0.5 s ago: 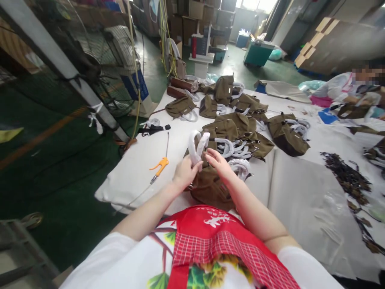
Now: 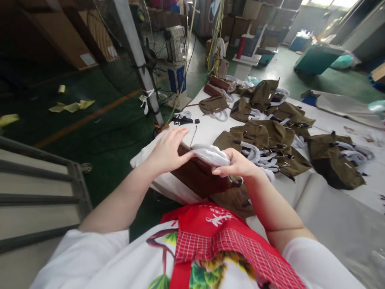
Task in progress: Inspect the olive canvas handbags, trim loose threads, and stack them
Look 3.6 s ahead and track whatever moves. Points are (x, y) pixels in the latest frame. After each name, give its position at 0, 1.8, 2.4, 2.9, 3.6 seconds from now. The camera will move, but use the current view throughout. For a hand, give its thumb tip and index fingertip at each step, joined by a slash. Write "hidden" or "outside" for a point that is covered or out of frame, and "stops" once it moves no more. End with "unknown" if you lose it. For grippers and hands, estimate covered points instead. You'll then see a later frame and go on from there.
olive canvas handbag: (202, 175) (206, 202) (196, 187) (203, 189) (191, 199)
left hand: (193, 155)/(191, 139) (208, 176)/(198, 190) (184, 163)/(185, 157) (193, 171)/(197, 159) (171, 186)/(177, 176)
right hand: (216, 172)/(218, 170) (223, 199)/(218, 189) (204, 221)/(204, 223) (180, 211)/(178, 204) (194, 198)/(197, 206)

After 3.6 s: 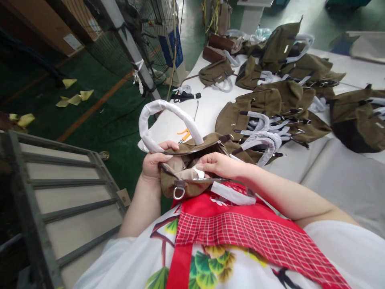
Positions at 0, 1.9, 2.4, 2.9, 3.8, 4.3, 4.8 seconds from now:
orange air blow gun: (185, 136) hidden (214, 197) (324, 192) (305, 153) (273, 157) (273, 157)
olive canvas handbag: (191, 169) (50, 192) hidden hidden (171, 126) stops
olive canvas handbag: (253, 154) (253, 154) (253, 154) (253, 154) (222, 155) (188, 151) (205, 158)
left hand: (170, 157)/(175, 148) (55, 196)/(50, 186) unknown

